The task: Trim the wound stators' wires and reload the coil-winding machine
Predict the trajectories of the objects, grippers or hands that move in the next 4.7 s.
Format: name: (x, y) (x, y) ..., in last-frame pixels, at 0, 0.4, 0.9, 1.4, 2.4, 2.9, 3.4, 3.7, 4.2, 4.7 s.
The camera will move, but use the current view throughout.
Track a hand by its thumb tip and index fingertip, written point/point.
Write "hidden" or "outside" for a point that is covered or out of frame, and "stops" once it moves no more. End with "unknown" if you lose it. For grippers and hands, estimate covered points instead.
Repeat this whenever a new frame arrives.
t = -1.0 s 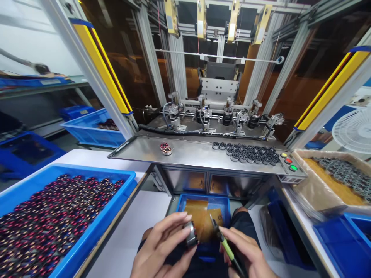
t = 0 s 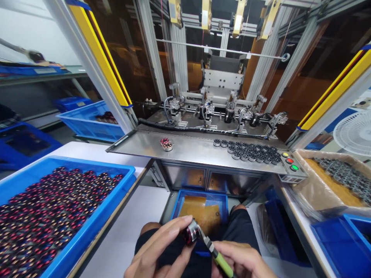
green-handled wire cutters: (217, 257) (219, 246) (206, 159) (194, 145) (193, 146) stops
red and copper wound stator: (191, 232) (190, 229) (171, 239) (166, 234) (166, 226) (155, 233) outside (63, 220) hidden hidden
left hand: (185, 246)/(181, 226) (183, 241)/(180, 223) (157, 238)/(175, 209) (153, 238)/(167, 210) (169, 232)/(150, 217) (157, 239)/(134, 225) outside (68, 223)/(79, 210) (92, 208)/(104, 200) (168, 149)/(165, 139)
right hand: outside/(200, 256) outside/(204, 237) (210, 173)/(206, 154) (193, 149)/(195, 142) (193, 150)/(195, 145) (193, 150)/(195, 145) (194, 150)/(198, 145) (194, 149)/(195, 146) (194, 150)/(194, 145) (191, 150)/(193, 146)

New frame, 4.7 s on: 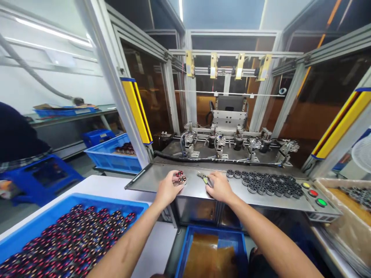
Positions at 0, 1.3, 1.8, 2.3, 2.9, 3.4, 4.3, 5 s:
green-handled wire cutters: (206, 180) (212, 186) stops
copper wound stator: (181, 180) outside outside outside outside outside outside outside
left hand: (183, 184)/(181, 173) outside outside outside outside/(213, 269) outside/(219, 272) outside outside
right hand: (205, 184)/(207, 179) outside outside outside outside outside outside outside

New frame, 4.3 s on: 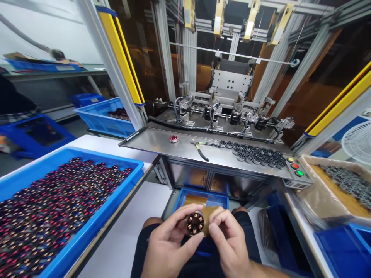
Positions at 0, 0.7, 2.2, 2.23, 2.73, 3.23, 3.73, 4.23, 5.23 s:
copper wound stator: (195, 223) (195, 227) (196, 234) (196, 234) (192, 232) (198, 232) (205, 228) (205, 228) (208, 235)
left hand: (200, 231)/(198, 211) (199, 234)/(197, 214) (198, 242)/(197, 220) (198, 242)/(198, 221) (197, 239)/(195, 219) (204, 241)/(202, 218) (210, 241)/(208, 218) (213, 237)/(200, 219) (197, 237)/(214, 235)
right hand: (214, 225)/(214, 234) (215, 214)/(211, 227) (217, 234)/(215, 239) (218, 236)/(214, 238) (213, 242)/(205, 242) (208, 263)/(203, 225) (214, 243)/(217, 233) (222, 228)/(214, 235) (226, 238)/(219, 239)

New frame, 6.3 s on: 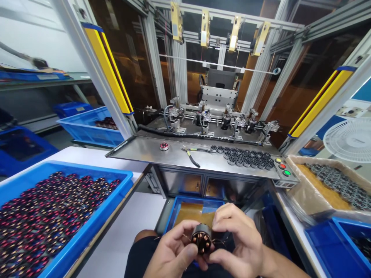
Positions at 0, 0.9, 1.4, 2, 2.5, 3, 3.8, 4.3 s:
copper wound stator: (202, 239) (198, 242) (194, 238) (196, 243) (196, 244) (192, 226) (190, 215) (198, 230)
right hand: (215, 255)/(213, 233) (203, 226)/(206, 239) (210, 231)/(205, 238) (211, 227)/(209, 240) (209, 224)/(207, 236) (208, 213)/(209, 224) (197, 226)/(197, 241) (208, 238)/(189, 237)

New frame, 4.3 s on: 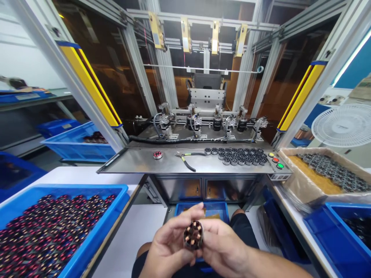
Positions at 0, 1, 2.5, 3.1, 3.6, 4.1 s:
green-handled wire cutters: (187, 159) (187, 159) (187, 159) (185, 158) (205, 234) (199, 257)
copper wound stator: (194, 235) (196, 235) (153, 246) (141, 239) (157, 235) (171, 233)
left hand: (188, 251)/(187, 218) (199, 247)/(196, 223) (156, 254)/(154, 237) (132, 241)/(138, 231) (160, 240)/(157, 222) (174, 240)/(170, 222)
right hand: (202, 241)/(186, 243) (208, 236)/(207, 243) (185, 193)/(189, 193) (184, 163)/(185, 157) (202, 257)/(197, 221) outside/(186, 241)

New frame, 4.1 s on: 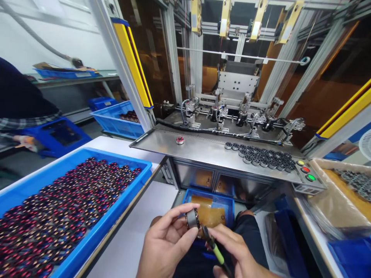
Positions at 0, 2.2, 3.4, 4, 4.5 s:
green-handled wire cutters: (216, 250) (221, 228) (219, 245) (223, 224) (213, 148)
copper wound stator: (192, 219) (198, 228) (196, 221) (191, 222) (169, 228)
left hand: (195, 227)/(192, 208) (197, 237)/(193, 218) (187, 232)/(186, 232) (185, 234)/(181, 221) (170, 238)/(170, 216)
right hand: (215, 272)/(205, 231) (228, 250)/(210, 225) outside/(203, 248) (234, 245)/(214, 217) (216, 159)/(210, 144)

